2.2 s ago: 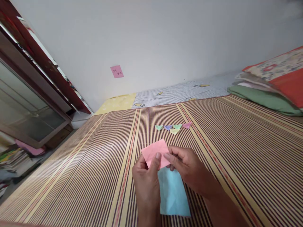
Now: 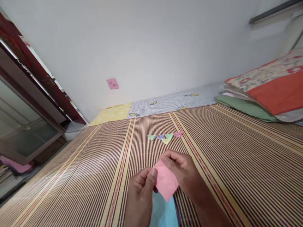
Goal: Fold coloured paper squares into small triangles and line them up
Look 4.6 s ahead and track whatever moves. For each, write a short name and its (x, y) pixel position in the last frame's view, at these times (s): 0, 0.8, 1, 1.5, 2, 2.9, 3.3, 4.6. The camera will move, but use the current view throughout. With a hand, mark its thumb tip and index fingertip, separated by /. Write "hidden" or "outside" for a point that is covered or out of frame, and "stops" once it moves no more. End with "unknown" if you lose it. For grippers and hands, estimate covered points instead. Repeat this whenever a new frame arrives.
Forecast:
pink paper square: (164, 180) (150, 171) (147, 171) (148, 169) (153, 168) (152, 170) (149, 163) (152, 164)
left hand: (157, 168)/(158, 187) (151, 166)/(151, 168) (149, 165)/(150, 165) (149, 164)/(146, 165) (154, 165)/(152, 177) (151, 170)/(151, 167) (149, 167)/(145, 158) (150, 167)/(146, 160)
right hand: (161, 156)/(162, 169) (153, 160)/(159, 168) (150, 165)/(156, 172) (150, 164)/(157, 172) (153, 161)/(157, 170) (158, 157)/(162, 171) (159, 155)/(158, 153) (161, 154)/(163, 159)

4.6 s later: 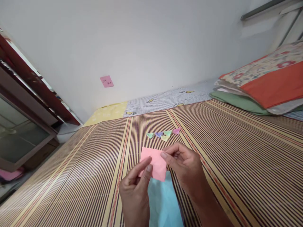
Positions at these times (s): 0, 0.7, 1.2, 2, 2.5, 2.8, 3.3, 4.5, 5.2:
pink paper square: (153, 163) (154, 164) (152, 168) (151, 168) (154, 171) (155, 170) (155, 173) (162, 181) (164, 184)
left hand: (152, 166)/(147, 160) (152, 166)/(149, 160) (146, 167)/(146, 161) (143, 163)/(146, 160) (145, 161)/(152, 162) (152, 169)/(153, 165) (155, 166)/(154, 173) (161, 175)/(159, 186) (165, 177)/(164, 186)
right hand: (162, 152)/(165, 157) (160, 154)/(159, 156) (162, 163)/(156, 161) (160, 176)/(153, 164) (158, 165)/(154, 168) (158, 160)/(160, 168) (157, 162)/(159, 170) (162, 167)/(169, 171) (159, 168)/(168, 176)

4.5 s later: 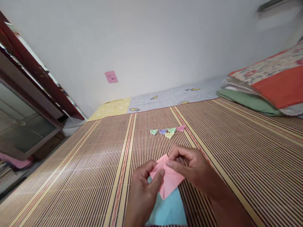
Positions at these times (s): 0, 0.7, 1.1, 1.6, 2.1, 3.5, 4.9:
pink paper square: (166, 176) (168, 179) (164, 174) (162, 170) (162, 173) (162, 172) (165, 175)
left hand: (166, 170)/(163, 180) (170, 173)/(168, 181) (164, 167)/(163, 177) (160, 165)/(159, 169) (161, 164)/(156, 172) (163, 163)/(152, 149) (167, 169)/(163, 178)
right hand: (167, 162)/(174, 167) (164, 163)/(172, 171) (166, 163)/(173, 171) (165, 160)/(173, 168) (164, 159)/(175, 169) (163, 158)/(165, 166) (163, 161)/(168, 169)

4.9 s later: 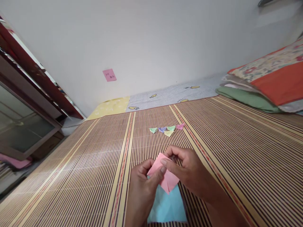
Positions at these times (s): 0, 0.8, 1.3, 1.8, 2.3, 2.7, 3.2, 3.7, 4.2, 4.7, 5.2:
pink paper square: (164, 173) (157, 166) (158, 167) (160, 168) (159, 170) (161, 171) (160, 171) (162, 173) (160, 174) (159, 173) (162, 170)
left hand: (167, 167)/(162, 176) (157, 158)/(157, 158) (157, 159)/(158, 161) (157, 158)/(161, 161) (160, 163)/(160, 163) (160, 160)/(160, 171) (161, 164)/(158, 170) (161, 162)/(162, 174) (158, 161)/(159, 173) (157, 160)/(158, 173) (160, 162)/(157, 171)
right hand: (163, 159)/(167, 167) (161, 157)/(167, 166) (165, 150)/(168, 162) (165, 154)/(157, 154) (161, 154)/(154, 155) (162, 154)/(156, 158) (162, 154)/(156, 158) (163, 158)/(163, 164) (163, 158)/(163, 162) (162, 156)/(160, 161) (165, 151)/(164, 159)

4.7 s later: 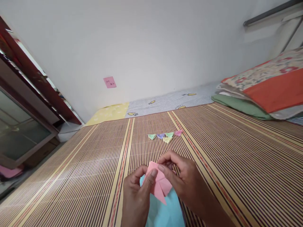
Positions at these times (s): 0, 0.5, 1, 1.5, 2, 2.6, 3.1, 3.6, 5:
pink paper square: (159, 181) (161, 177) (162, 176) (153, 177) (157, 178) (163, 187) (171, 188) (152, 157) (163, 160)
left hand: (156, 167)/(158, 181) (160, 170)/(156, 179) (154, 171)/(154, 171) (150, 168)/(151, 168) (156, 172)/(155, 172) (159, 175)/(157, 187) (162, 176)/(159, 190) (154, 165)/(152, 163) (150, 165)/(148, 161)
right hand: (161, 163)/(159, 169) (163, 158)/(163, 167) (162, 159)/(164, 168) (153, 172)/(163, 179) (162, 160)/(167, 171) (159, 172)/(171, 182) (171, 156)/(176, 167) (156, 163)/(159, 168) (161, 165)/(165, 167)

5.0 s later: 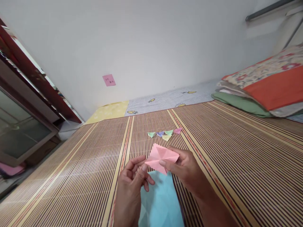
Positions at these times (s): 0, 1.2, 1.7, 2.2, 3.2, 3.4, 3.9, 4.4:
pink paper square: (161, 158) (152, 161) (151, 157) (151, 156) (156, 157) (156, 157) (152, 161) (151, 163)
left hand: (149, 162)/(147, 159) (152, 165)/(152, 169) (149, 163)/(143, 157) (149, 163)/(148, 168) (147, 164)/(144, 165) (148, 164)/(144, 164) (152, 164)/(150, 161) (151, 164)/(153, 165)
right hand: (160, 162)/(163, 164) (158, 160)/(157, 167) (160, 155)/(161, 165) (159, 156)/(163, 167) (159, 154)/(165, 167) (160, 154)/(164, 167) (157, 159)/(160, 172) (154, 163)/(157, 175)

